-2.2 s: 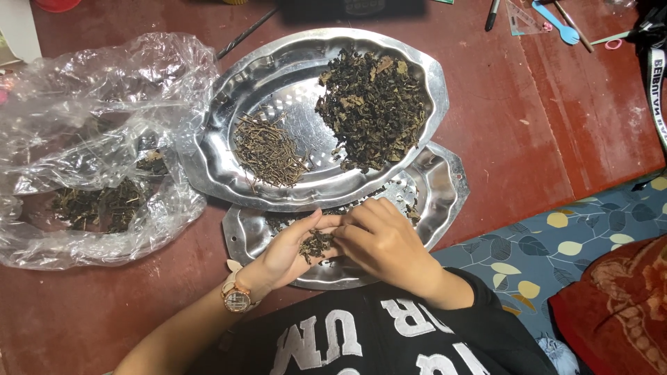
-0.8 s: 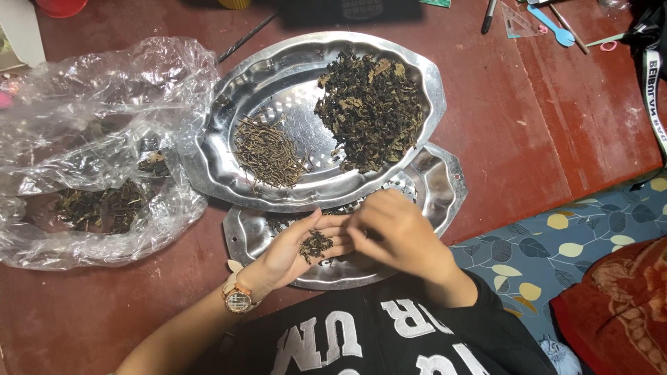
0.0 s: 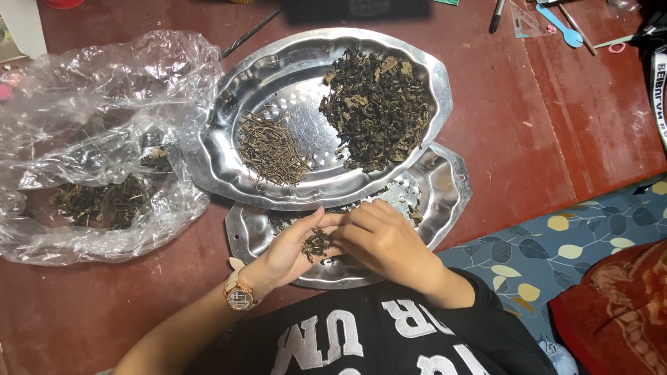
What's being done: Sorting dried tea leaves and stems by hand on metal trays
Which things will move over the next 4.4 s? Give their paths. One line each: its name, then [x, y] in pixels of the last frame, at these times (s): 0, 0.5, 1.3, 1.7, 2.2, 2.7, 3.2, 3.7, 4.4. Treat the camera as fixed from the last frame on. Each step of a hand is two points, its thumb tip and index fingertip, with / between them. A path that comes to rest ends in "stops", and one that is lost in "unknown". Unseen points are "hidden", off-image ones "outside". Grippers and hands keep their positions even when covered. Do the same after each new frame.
right hand: [337, 236]/[344, 239] [335, 240]/[342, 239] [380, 179]/[377, 176] [326, 242]/[330, 244] [324, 246]/[327, 243] [341, 249]/[337, 251] [363, 219]/[359, 218] [329, 243]/[325, 240] [339, 245]/[349, 248]

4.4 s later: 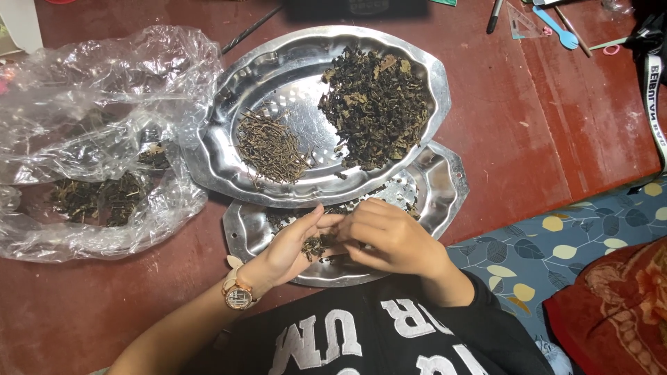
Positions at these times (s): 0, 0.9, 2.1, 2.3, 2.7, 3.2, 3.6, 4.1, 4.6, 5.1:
left hand: [320, 206]/[349, 219] [332, 216]/[356, 218] [329, 212]/[356, 215] [335, 225]/[353, 217] [335, 221]/[358, 218] [327, 214]/[348, 212] [329, 218]/[346, 215] [327, 216]/[350, 219] [328, 210]/[358, 222] [318, 211]/[343, 221]
right hand: [338, 243]/[348, 245] [348, 232]/[339, 229] [352, 228]/[357, 233] [351, 226]/[355, 231] [358, 209]/[357, 209] [337, 242]/[340, 238] [335, 235]/[335, 229] [346, 237]/[348, 241] [360, 197]/[355, 197] [325, 240]/[329, 240]

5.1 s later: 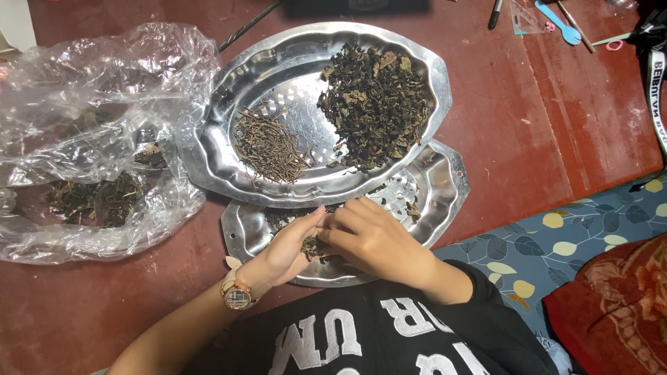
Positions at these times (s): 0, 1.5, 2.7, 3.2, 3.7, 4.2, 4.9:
right hand: [325, 239]/[330, 239] [358, 240]/[361, 242] [333, 237]/[340, 236] [352, 234]/[358, 229] [345, 232]/[351, 231] [353, 228]/[356, 226] [324, 218]/[327, 214]

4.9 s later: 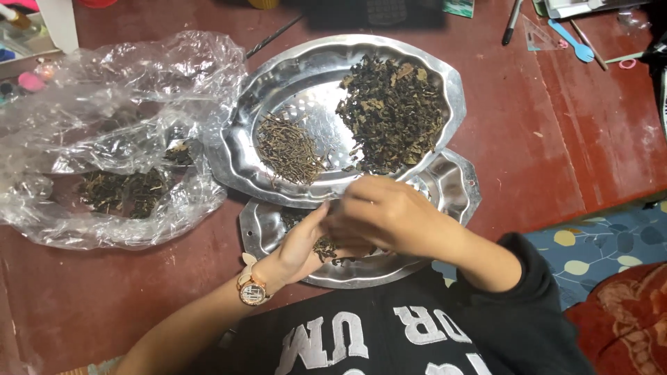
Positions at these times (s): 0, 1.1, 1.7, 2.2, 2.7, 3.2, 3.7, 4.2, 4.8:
left hand: [328, 205]/[363, 216] [322, 203]/[360, 226] [329, 198]/[372, 222] [327, 198]/[371, 221] [314, 197]/[366, 215] [314, 199]/[364, 217] [318, 205]/[357, 221] [319, 193]/[365, 215] [315, 204]/[356, 226]
right hand: [342, 221]/[345, 218] [356, 239]/[347, 233] [366, 230]/[363, 230] [343, 196]/[330, 185] [329, 257]/[326, 241] [342, 241]/[339, 242] [332, 241]/[337, 244] [330, 196]/[328, 185] [329, 243]/[336, 242]

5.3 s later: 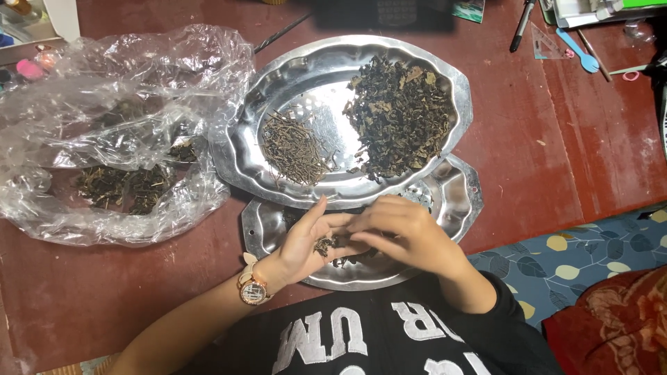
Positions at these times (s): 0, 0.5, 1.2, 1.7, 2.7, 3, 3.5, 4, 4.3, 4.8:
right hand: [350, 234]/[351, 235] [369, 208]/[368, 208] [348, 237]/[353, 233] [390, 192]/[393, 187] [341, 233]/[346, 234] [344, 234]/[346, 234] [337, 244]/[339, 244] [340, 222]/[332, 215] [327, 251]/[330, 245] [338, 242]/[340, 239]

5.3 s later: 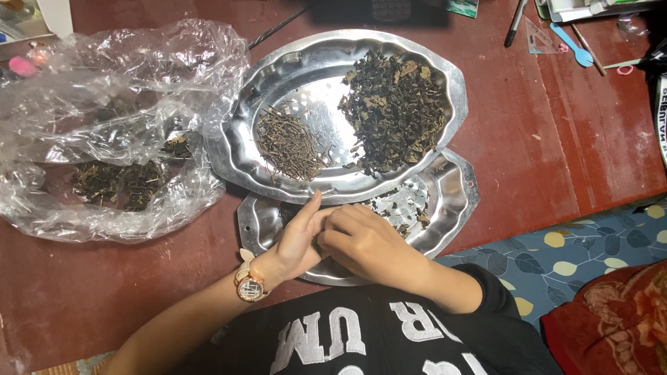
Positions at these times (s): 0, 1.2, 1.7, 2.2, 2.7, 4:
right hand: [326, 243]/[327, 244] [337, 240]/[336, 237] [328, 240]/[327, 240] [321, 240]/[325, 236] [337, 238]/[343, 237] [321, 237]/[327, 237]

